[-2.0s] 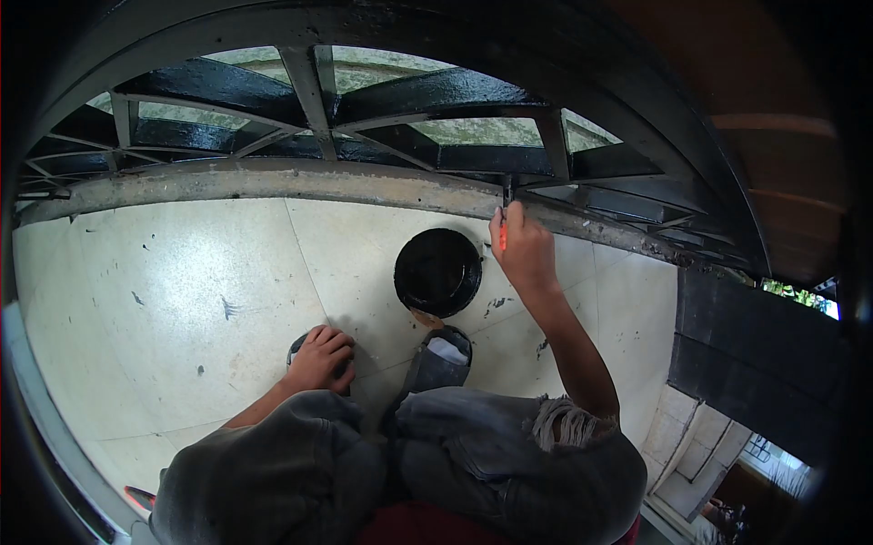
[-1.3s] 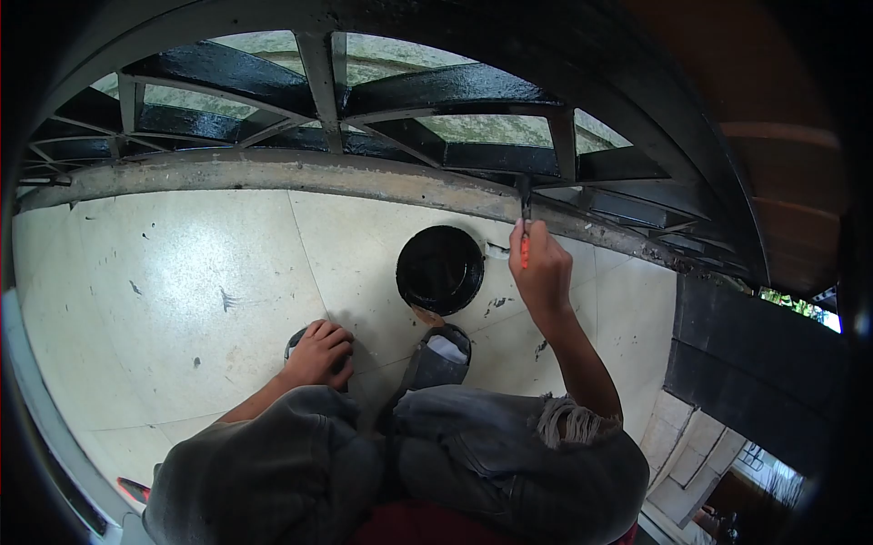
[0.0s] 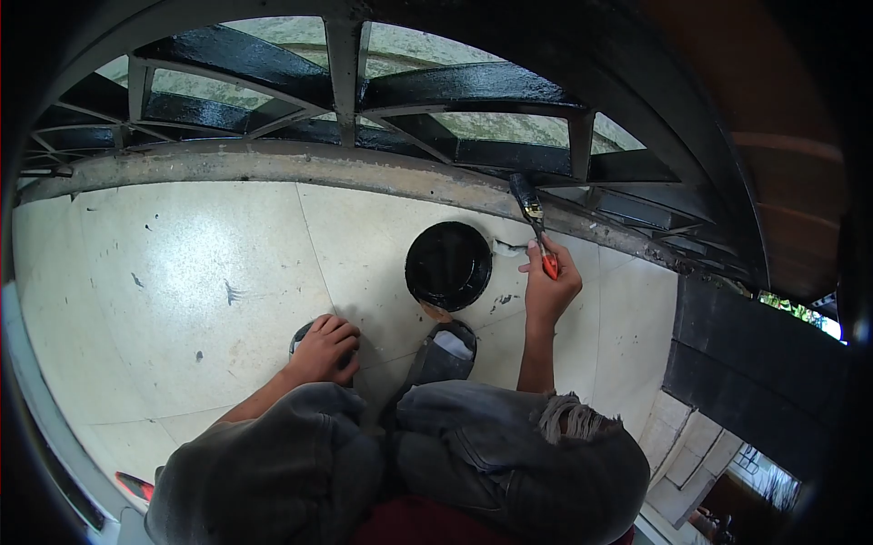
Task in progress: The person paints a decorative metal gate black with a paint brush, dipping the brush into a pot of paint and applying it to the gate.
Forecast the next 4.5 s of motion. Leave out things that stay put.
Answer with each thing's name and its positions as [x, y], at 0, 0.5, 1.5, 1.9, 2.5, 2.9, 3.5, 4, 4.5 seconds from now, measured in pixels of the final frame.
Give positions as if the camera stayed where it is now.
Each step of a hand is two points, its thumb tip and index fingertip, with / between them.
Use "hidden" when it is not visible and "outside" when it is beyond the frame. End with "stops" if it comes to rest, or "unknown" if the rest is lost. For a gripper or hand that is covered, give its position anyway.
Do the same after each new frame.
paint brush with orange handle: [536, 225] [506, 244] [508, 212] [529, 218] [515, 218] [535, 220] [514, 213] [535, 253] [541, 239]
right hand: [534, 243]/[541, 237] [500, 254]/[495, 263] [502, 215]/[494, 233] [514, 221]/[501, 234] [511, 224]/[501, 235] [519, 220]/[507, 239] [513, 218]/[503, 235] [518, 263]/[514, 257] [523, 260]/[530, 253]

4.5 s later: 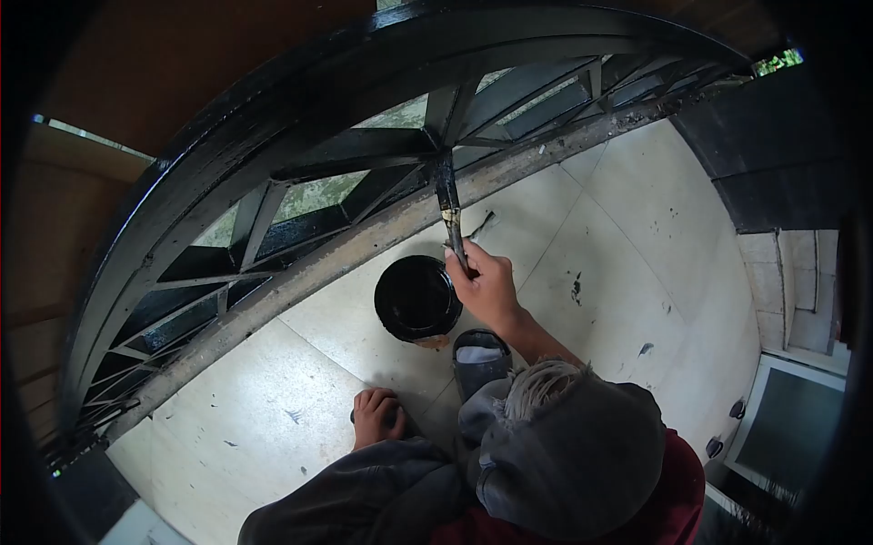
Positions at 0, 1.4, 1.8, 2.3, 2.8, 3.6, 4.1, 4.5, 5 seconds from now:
paint brush with orange handle: [453, 229] [450, 181] [427, 205] [442, 204] [445, 191] [445, 180] [468, 176] [453, 201] [464, 190]
right hand: [450, 260]/[453, 248] [446, 214]/[454, 237] [438, 216]/[441, 242] [445, 225]/[444, 234] [445, 224]/[441, 224] [436, 212]/[434, 218] [443, 219]/[455, 220] [451, 234]/[465, 241] [456, 228]/[476, 243]

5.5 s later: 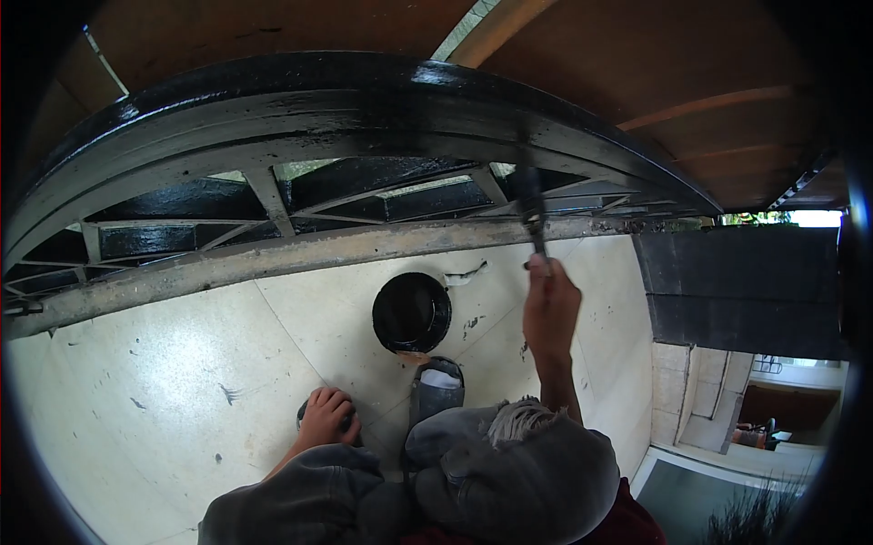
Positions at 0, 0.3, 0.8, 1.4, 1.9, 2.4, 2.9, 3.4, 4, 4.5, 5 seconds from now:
paint brush with orange handle: [536, 232] [564, 236] [553, 234] [546, 234] [536, 229] [535, 231] [553, 317] [501, 341] [544, 314] [547, 291] [521, 287]
black paint pot: [412, 313] [412, 313] [412, 313] [412, 313] [412, 313] [412, 313] [412, 313] [412, 313] [442, 307] [467, 299] [494, 288]
left hand: [356, 419]/[351, 410] [355, 419]/[352, 410] [356, 419]/[351, 409] [355, 417]/[351, 409] [354, 417]/[351, 409] [355, 416]/[352, 410] [357, 417]/[353, 410] [375, 355]/[369, 300] [415, 362]/[409, 315] [438, 347]/[432, 309] [452, 343]/[432, 303]
right hand: [539, 256]/[533, 272] [553, 261]/[543, 279] [545, 256]/[546, 275] [550, 243]/[558, 270] [535, 240]/[544, 263] [540, 250]/[546, 270] [557, 332]/[570, 351] [520, 354]/[538, 360] [550, 323]/[545, 315] [550, 290]/[544, 284] [520, 284]/[519, 274]

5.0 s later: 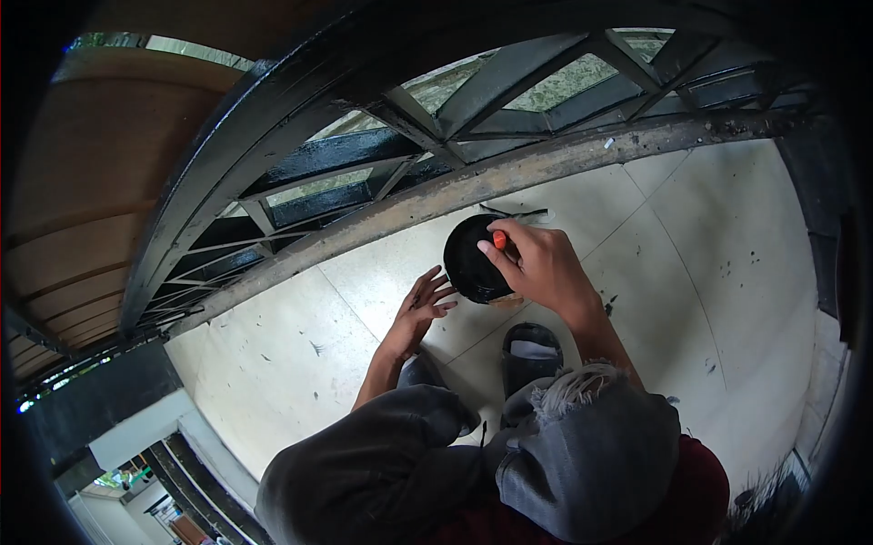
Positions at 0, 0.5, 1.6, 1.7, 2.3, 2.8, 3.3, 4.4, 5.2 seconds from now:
paint brush with orange handle: [495, 248] [518, 253] [569, 261] [570, 263] [576, 267] [566, 273] [595, 250] [504, 153] [533, 132]
left hand: [440, 314]/[442, 268] [427, 288]/[448, 255] [450, 333]/[448, 312] [449, 331]/[449, 311] [449, 333]/[449, 311] [449, 335]/[450, 312] [449, 333]/[449, 311] stops
right hand: [486, 246]/[494, 230] [507, 261]/[522, 239] [581, 252]/[588, 245] [584, 252]/[585, 249] [586, 257]/[581, 263] [568, 268]/[569, 272] [605, 237]/[600, 250] [546, 165]/[535, 158] [547, 139]/[545, 142]

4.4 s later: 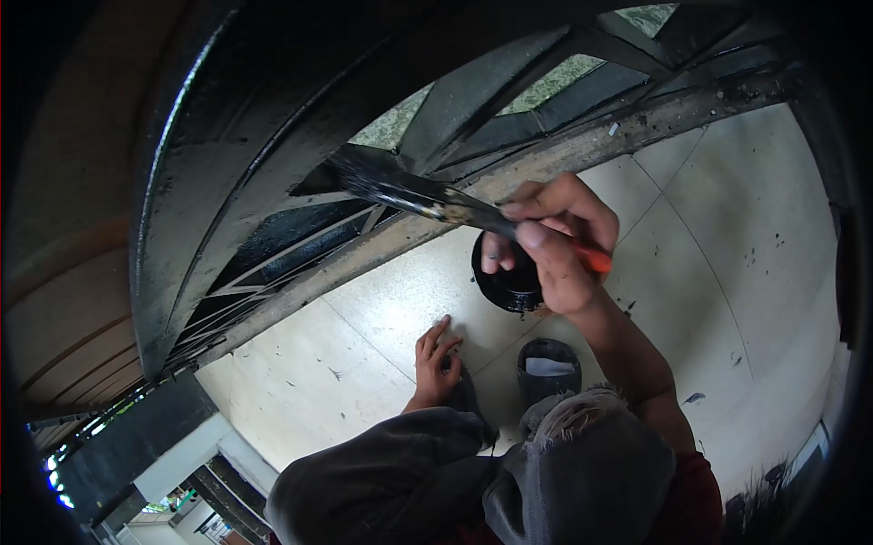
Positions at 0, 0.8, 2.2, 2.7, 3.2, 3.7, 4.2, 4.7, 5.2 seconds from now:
paint brush with orange handle: [471, 213] [501, 189] [469, 265] [514, 255] [417, 310] [487, 278] [506, 257] [461, 292] [465, 227]
right hand: [527, 222]/[513, 212] [521, 199]/[522, 198] [501, 289]/[508, 286] [517, 283]/[534, 282] [443, 349]/[442, 344] [492, 309]/[513, 303] [504, 259]/[530, 272] [469, 269]/[503, 300] [454, 224]/[488, 243]

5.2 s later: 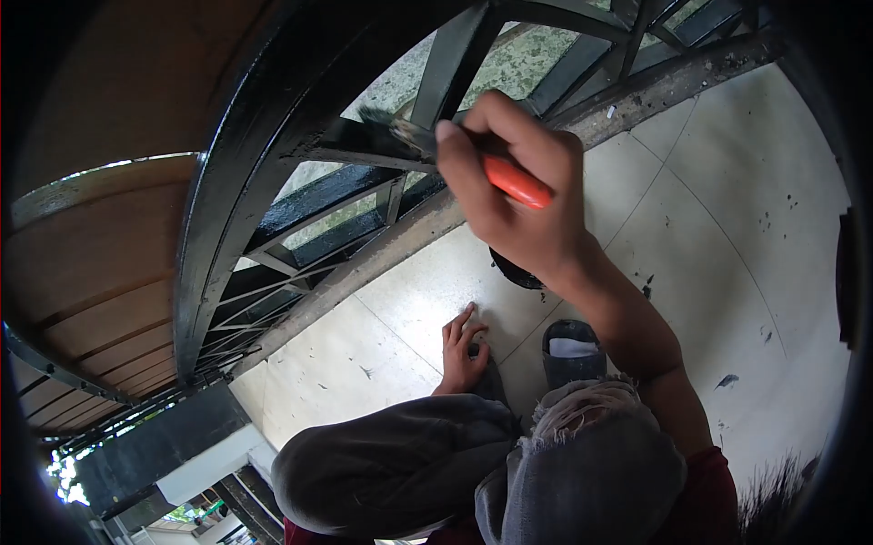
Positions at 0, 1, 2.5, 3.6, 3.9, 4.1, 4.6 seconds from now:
paint brush with orange handle: [443, 150] [440, 196] [401, 179] [449, 145] [453, 115] [436, 176] [414, 191]
right hand: [434, 148]/[463, 161] [428, 154]/[457, 180] [412, 176]/[412, 177] [464, 171]/[461, 172] [449, 167]/[441, 167] [451, 178]/[438, 171] [427, 180]/[420, 173]

